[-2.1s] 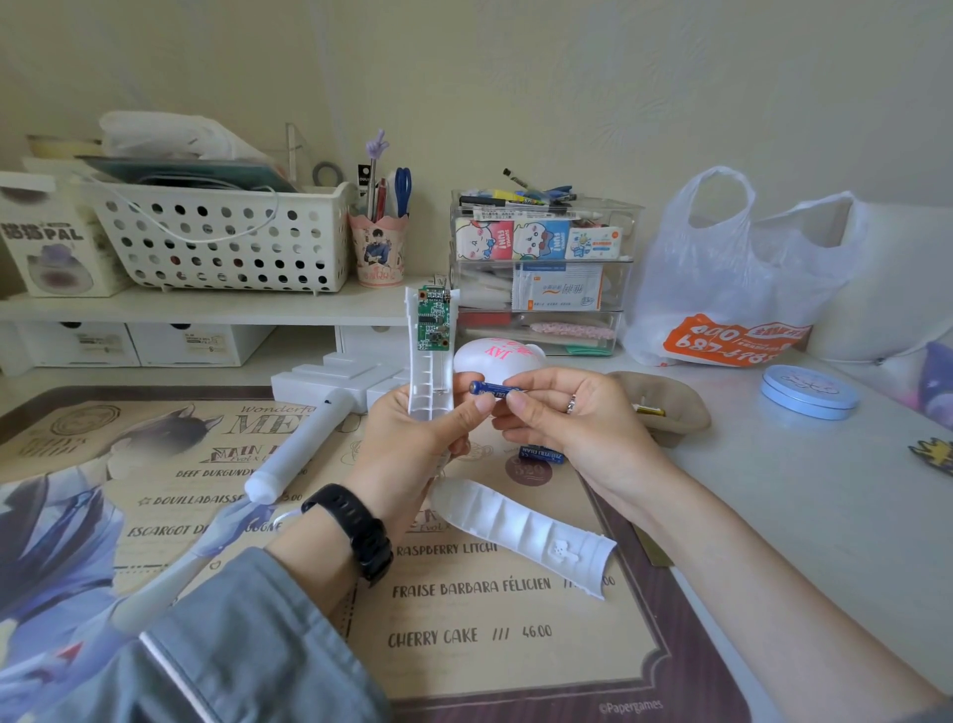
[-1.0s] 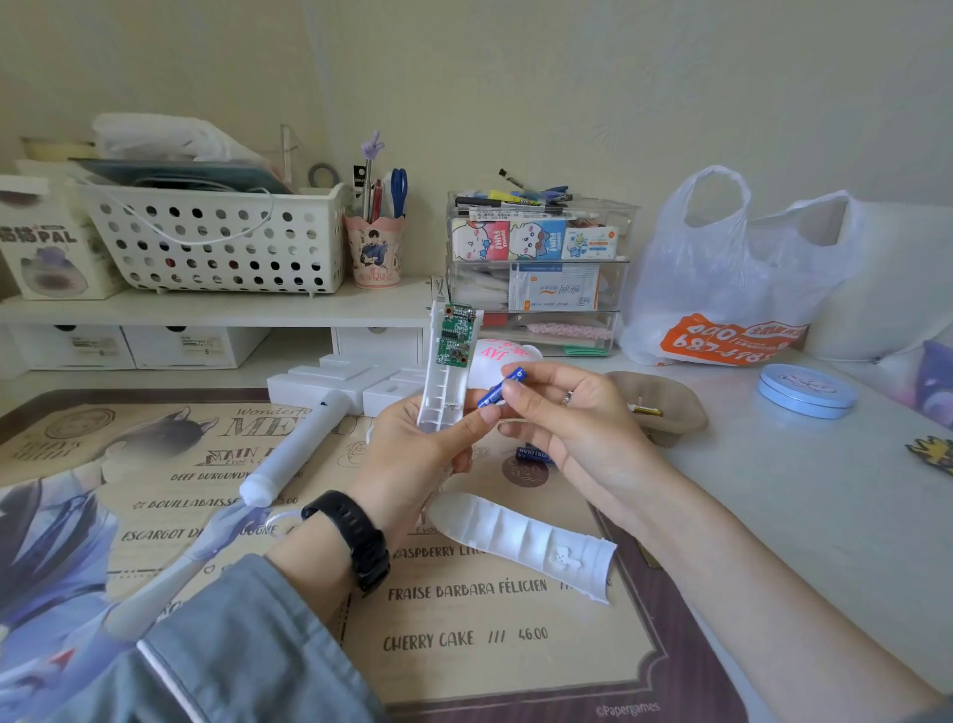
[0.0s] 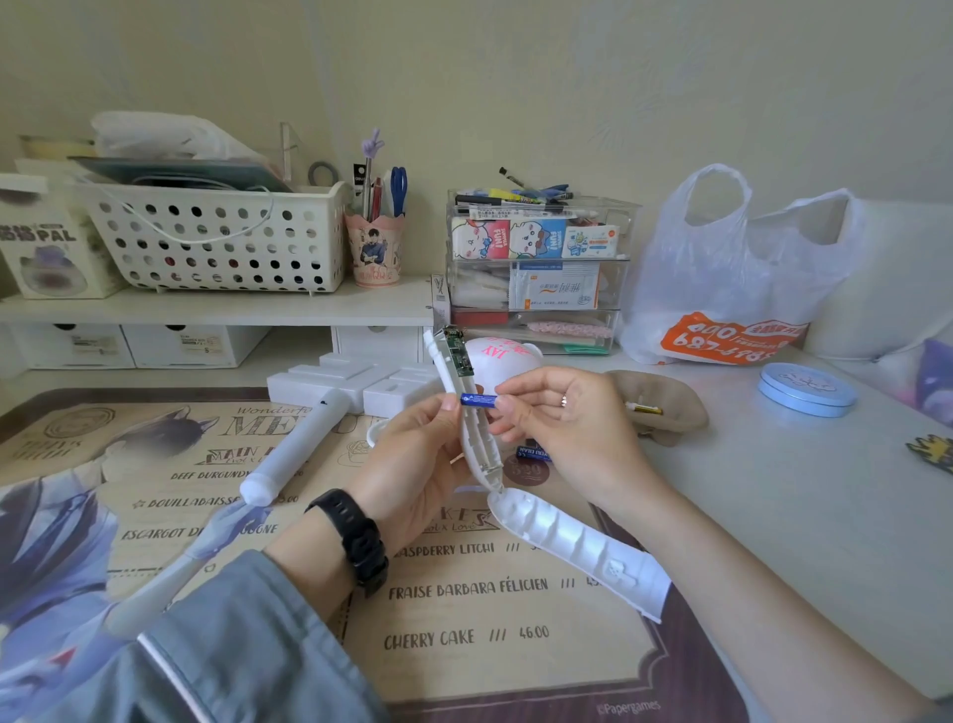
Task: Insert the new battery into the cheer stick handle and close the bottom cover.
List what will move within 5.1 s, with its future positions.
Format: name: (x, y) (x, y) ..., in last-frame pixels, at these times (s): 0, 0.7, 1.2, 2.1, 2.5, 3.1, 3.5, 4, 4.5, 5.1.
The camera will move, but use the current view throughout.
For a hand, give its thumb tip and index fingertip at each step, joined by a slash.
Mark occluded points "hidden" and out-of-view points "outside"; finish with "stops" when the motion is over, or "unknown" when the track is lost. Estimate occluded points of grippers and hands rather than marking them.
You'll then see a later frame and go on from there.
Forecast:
white cheer stick handle with circuit board: (468, 405) (473, 415) (485, 425) (488, 439) (471, 433) (462, 428) (462, 428) (462, 411) (459, 403) (454, 406)
white ribbed handle cover: (581, 552) (591, 557) (599, 565) (576, 574) (564, 563) (555, 559) (554, 558) (580, 555) (586, 551) (569, 544)
blue battery: (481, 400) (477, 408) (480, 395) (486, 410) (465, 401) (456, 398) (454, 398) (446, 390) (439, 385) (434, 387)
blue battery: (532, 455) (532, 455) (532, 455) (532, 455) (532, 455) (536, 456) (531, 442) (523, 420) (530, 414) (522, 384)
left hand: (457, 400)/(493, 411) (466, 400)/(497, 413) (478, 403)/(508, 429) (493, 416)/(526, 442) (473, 405)/(502, 422) (464, 400)/(493, 417) (464, 398)/(493, 419) (456, 391)/(487, 387) (448, 386)/(481, 395) (445, 389)/(468, 404)
right hand: (494, 405)/(496, 395) (475, 434)/(486, 425) (483, 419)/(485, 363) (486, 428)/(507, 340) (556, 432)/(552, 432) (511, 461)/(518, 449) (527, 409)/(524, 418) (476, 433)/(484, 410) (470, 438)/(486, 396) (514, 384)/(493, 384)

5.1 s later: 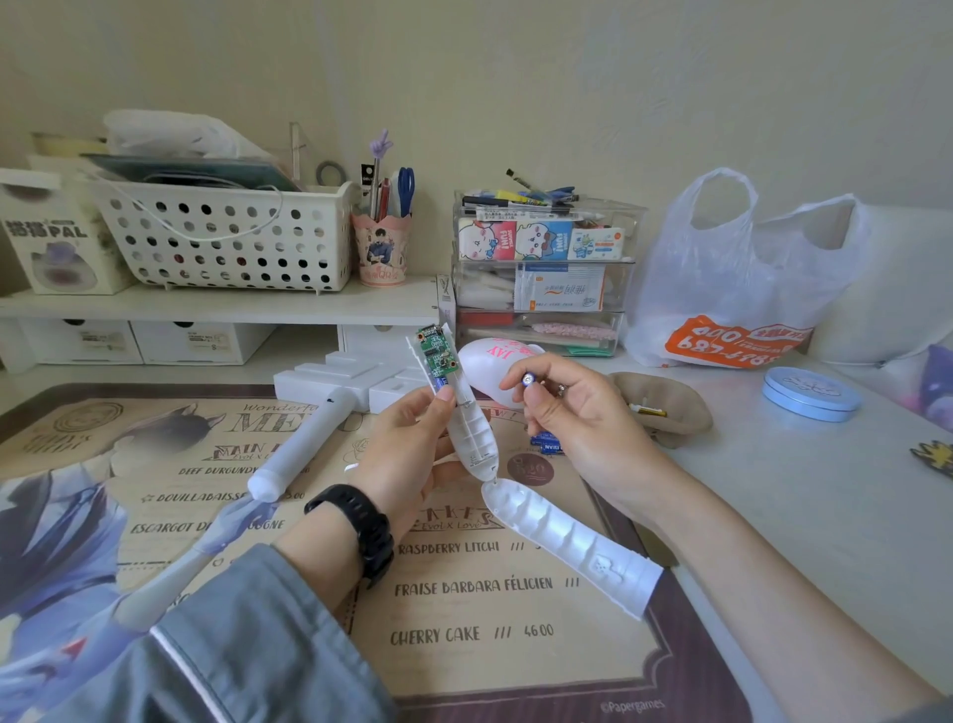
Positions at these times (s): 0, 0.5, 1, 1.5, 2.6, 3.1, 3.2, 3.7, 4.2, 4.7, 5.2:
white cheer stick handle with circuit board: (460, 405) (460, 405) (462, 405) (465, 408) (476, 423) (476, 422) (475, 422) (480, 426) (487, 430) (500, 437) (484, 426)
white ribbed handle cover: (573, 544) (573, 544) (574, 545) (577, 548) (588, 564) (582, 565) (583, 565) (595, 572) (598, 579) stops
blue battery: (441, 386) (441, 386) (442, 385) (445, 388) hidden (463, 396) (461, 396) hidden hidden hidden hidden
blue battery: (532, 383) (526, 375) (544, 390) (523, 396) (481, 452) (481, 453) (479, 452) (484, 458) (492, 474) (499, 480) (482, 453)
left hand: (452, 388)/(474, 404) (451, 387)/(478, 399) (453, 388)/(479, 401) (458, 389)/(484, 406) (471, 398)/(492, 428) (473, 397)/(492, 426) (473, 400)/(493, 423) (478, 402)/(500, 424) (484, 405)/(506, 426) (496, 412)/(516, 438) (481, 401)/(505, 426)
right hand: (521, 384)/(500, 384) (523, 375)/(501, 364) (518, 400)/(526, 386) (500, 408)/(495, 383) (478, 422)/(465, 417) (470, 423)/(465, 417) (469, 421)/(467, 416) (474, 425)/(499, 386) (476, 436)/(459, 408) (492, 449)/(465, 417) (458, 460)/(447, 410)

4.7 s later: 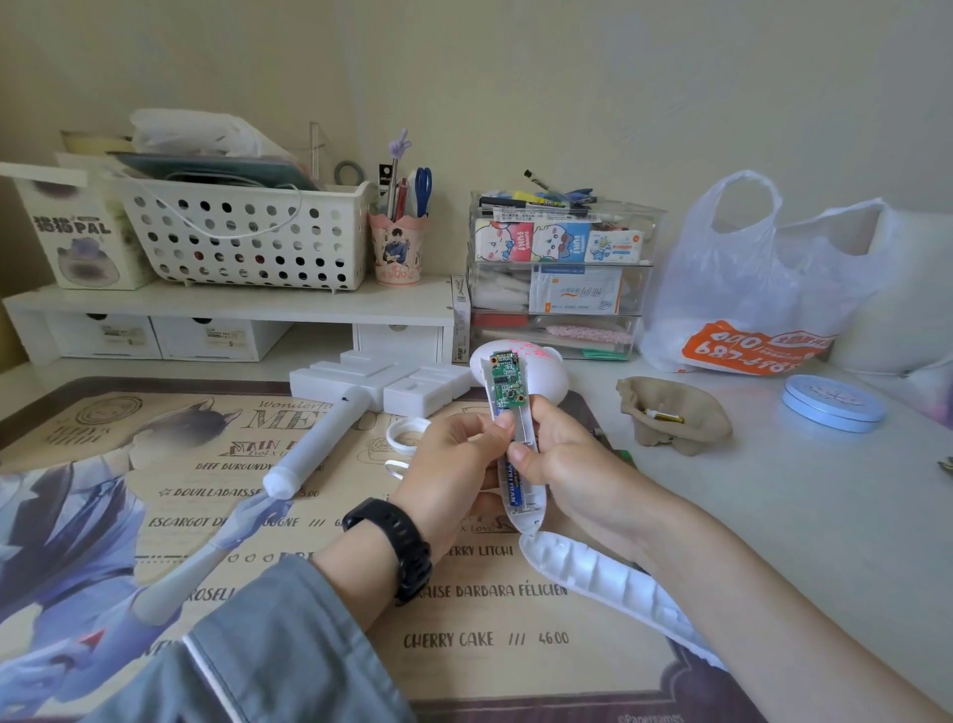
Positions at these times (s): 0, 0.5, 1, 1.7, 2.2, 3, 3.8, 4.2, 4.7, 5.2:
white cheer stick handle with circuit board: (515, 440) (499, 429) (509, 423) (479, 421) stops
white ribbed handle cover: (619, 590) (617, 588) (632, 588) (572, 563) (574, 563) (588, 560) (593, 566) (594, 570) (595, 569) (606, 569)
blue battery: hidden hidden (494, 401) (469, 395) (469, 397) (474, 399) (477, 400) (477, 401) (477, 401) (467, 404)
blue battery: (514, 483) (498, 455) (509, 458) (471, 449) (472, 452) (481, 442) (484, 449) stops
blue battery: hidden hidden hidden (570, 451) (553, 419) (541, 393) (569, 374) (556, 381) (551, 391) (519, 398)
left hand: (512, 414)/(531, 441) (497, 403)/(520, 428) (507, 411)/(530, 428) (481, 400)/(503, 420) (479, 401)/(501, 420) (487, 405)/(515, 425) stops
right hand: (506, 452)/(480, 418) (473, 462)/(462, 412) (507, 433)/(500, 386) (562, 458)/(581, 453) (559, 422)/(559, 432) (544, 399)/(536, 389) (577, 353)/(559, 382) (566, 359)/(555, 393) (544, 393)/(560, 388) (526, 406)/(520, 393)

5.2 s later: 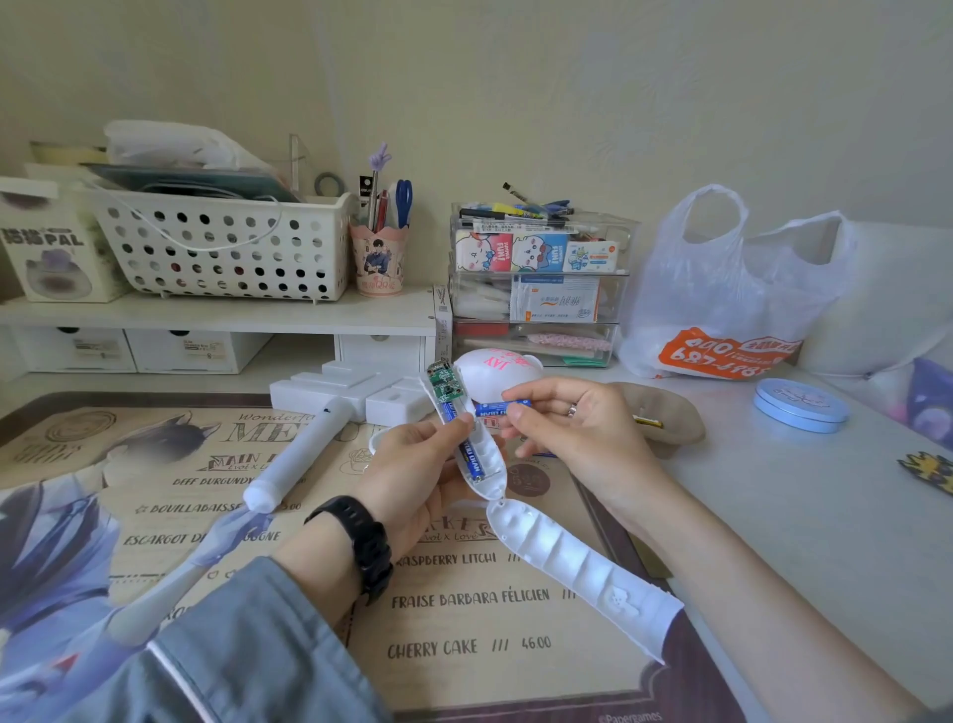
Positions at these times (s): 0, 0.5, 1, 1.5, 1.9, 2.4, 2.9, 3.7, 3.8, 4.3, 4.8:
white cheer stick handle with circuit board: (468, 431) (457, 428) (456, 424) (472, 425) (436, 404) (354, 382) (428, 396) (489, 447) (488, 447) (493, 447) (517, 402)
white ribbed handle cover: (587, 572) (588, 566) (581, 563) (596, 576) (552, 539) (495, 447) (500, 434) (505, 454) (505, 454) (505, 457) (522, 411)
blue battery: (450, 413) (436, 414) (438, 408) (456, 404) (414, 391) (337, 372) (426, 381) hidden hidden hidden hidden
blue battery: (472, 459) (470, 456) (469, 452) (478, 454) (446, 429) (386, 410) (423, 433) hidden hidden hidden hidden
blue battery: (500, 407) (486, 435) (479, 442) (491, 447) (458, 422) (390, 404) (435, 434) hidden hidden hidden hidden
left hand: (470, 418)/(496, 437) (462, 422)/(480, 435) (464, 417)/(475, 430) (481, 413)/(494, 428) (440, 391)/(453, 406) (366, 364)/(348, 373) (410, 377)/(463, 390) (501, 412)/(531, 441) (499, 413)/(530, 442) (508, 417)/(529, 448) (511, 443)/(495, 410)
right hand: (507, 414)/(501, 402) (483, 450)/(495, 442) (476, 456)/(484, 429) (485, 455)/(465, 429) (476, 448)/(474, 426) (498, 467)/(503, 439) (513, 399)/(521, 391) (508, 411)/(505, 394) (509, 413)/(498, 403) (511, 406)/(504, 400) (540, 376)/(524, 378)

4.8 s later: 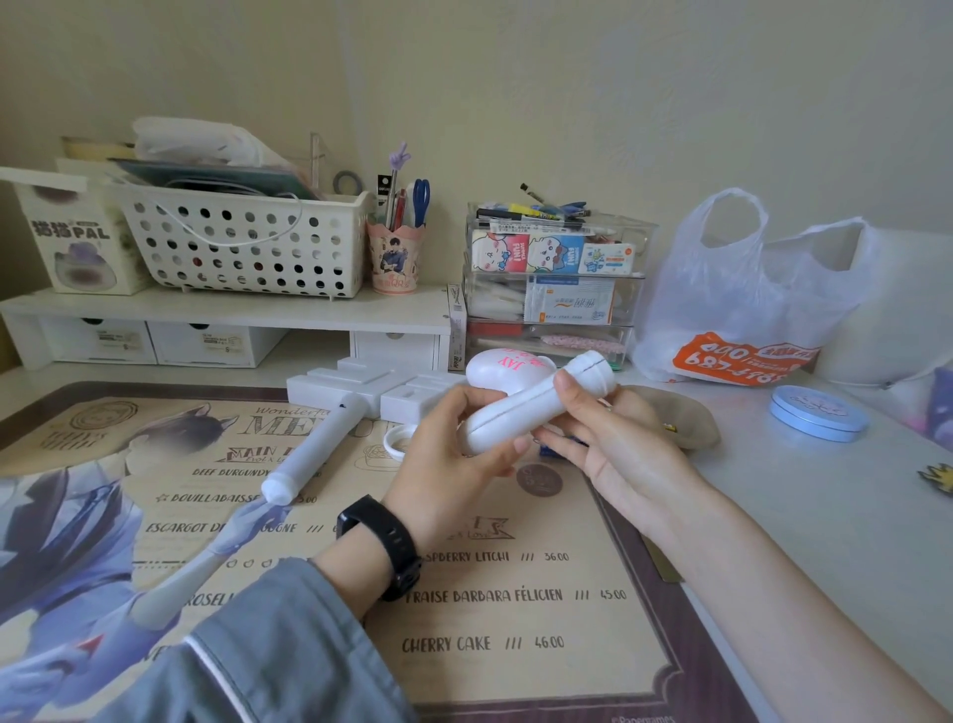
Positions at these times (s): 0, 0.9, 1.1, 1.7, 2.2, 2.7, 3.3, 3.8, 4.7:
white cheer stick handle with circuit board: (533, 402) (519, 386) (509, 392) (537, 387) (628, 361) (619, 361) (678, 348) (653, 349) (580, 373)
white ribbed handle cover: (538, 411) (522, 383) (512, 389) (540, 384) (628, 361) (619, 361) (678, 348) (653, 349) (580, 373)
white plastic ring: (401, 441) (401, 441) (401, 441) (401, 441) (425, 445) (443, 449) (499, 468) (504, 458) (531, 449)
left hand: (527, 443)/(510, 409) (499, 408)/(496, 378) (482, 413)/(482, 381) (504, 411)/(512, 397) (441, 418)/(415, 397) (454, 439)/(439, 417) (517, 486)/(511, 429) (522, 473)/(512, 421) (544, 465)/(525, 417)
right hand: (557, 377)/(540, 378) (560, 373)/(556, 338) (563, 381)/(556, 341) (527, 397)/(515, 400) (634, 328)/(609, 367) (581, 345)/(560, 360) (646, 316)/(620, 317) (644, 324)/(604, 323) (564, 355)/(550, 393)

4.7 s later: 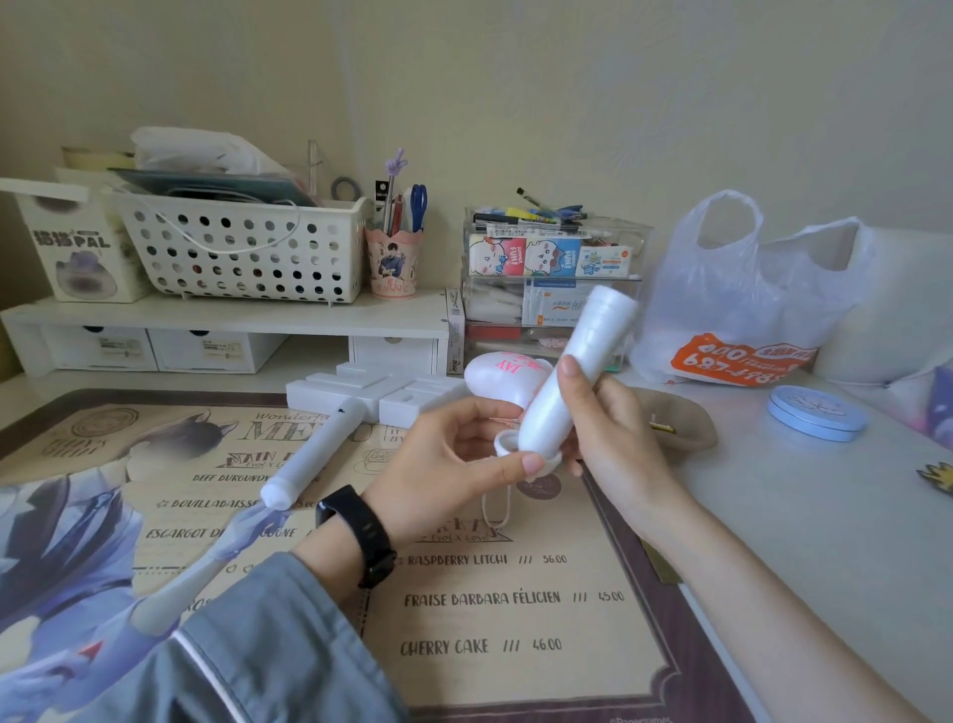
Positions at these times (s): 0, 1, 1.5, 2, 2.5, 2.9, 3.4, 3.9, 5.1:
white cheer stick handle with circuit board: (575, 376) (457, 404) (420, 400) (470, 429) (476, 431) (484, 439) (493, 441) (491, 437) (473, 469)
white ribbed handle cover: (575, 376) (457, 404) (420, 400) (470, 429) (476, 431) (484, 439) (493, 441) (491, 437) (473, 469)
white plastic ring: (527, 452) (454, 401) (412, 392) (475, 424) (479, 434) (486, 441) (490, 447) (490, 446) (500, 449)
heart-shaped cheer stick head with pink lettering: (506, 379) (506, 379) (491, 350) (576, 338) (589, 352) (596, 358) (605, 370) (597, 369) (567, 388)
left hand: (540, 467)/(522, 420) (431, 374)/(478, 410) (395, 371)/(446, 393) (466, 385)/(485, 396) (472, 395)/(490, 409) (479, 402)/(493, 440) (486, 406)/(497, 448) (486, 409)/(497, 452) (492, 406)/(519, 468)
right hand: (559, 359)/(546, 396) (525, 351)/(531, 345) (506, 385)/(514, 327) (608, 327)/(596, 315) (609, 333)/(599, 322) (610, 337)/(608, 313) (627, 338)/(605, 330) (620, 342)/(594, 339) (582, 367)/(562, 357)

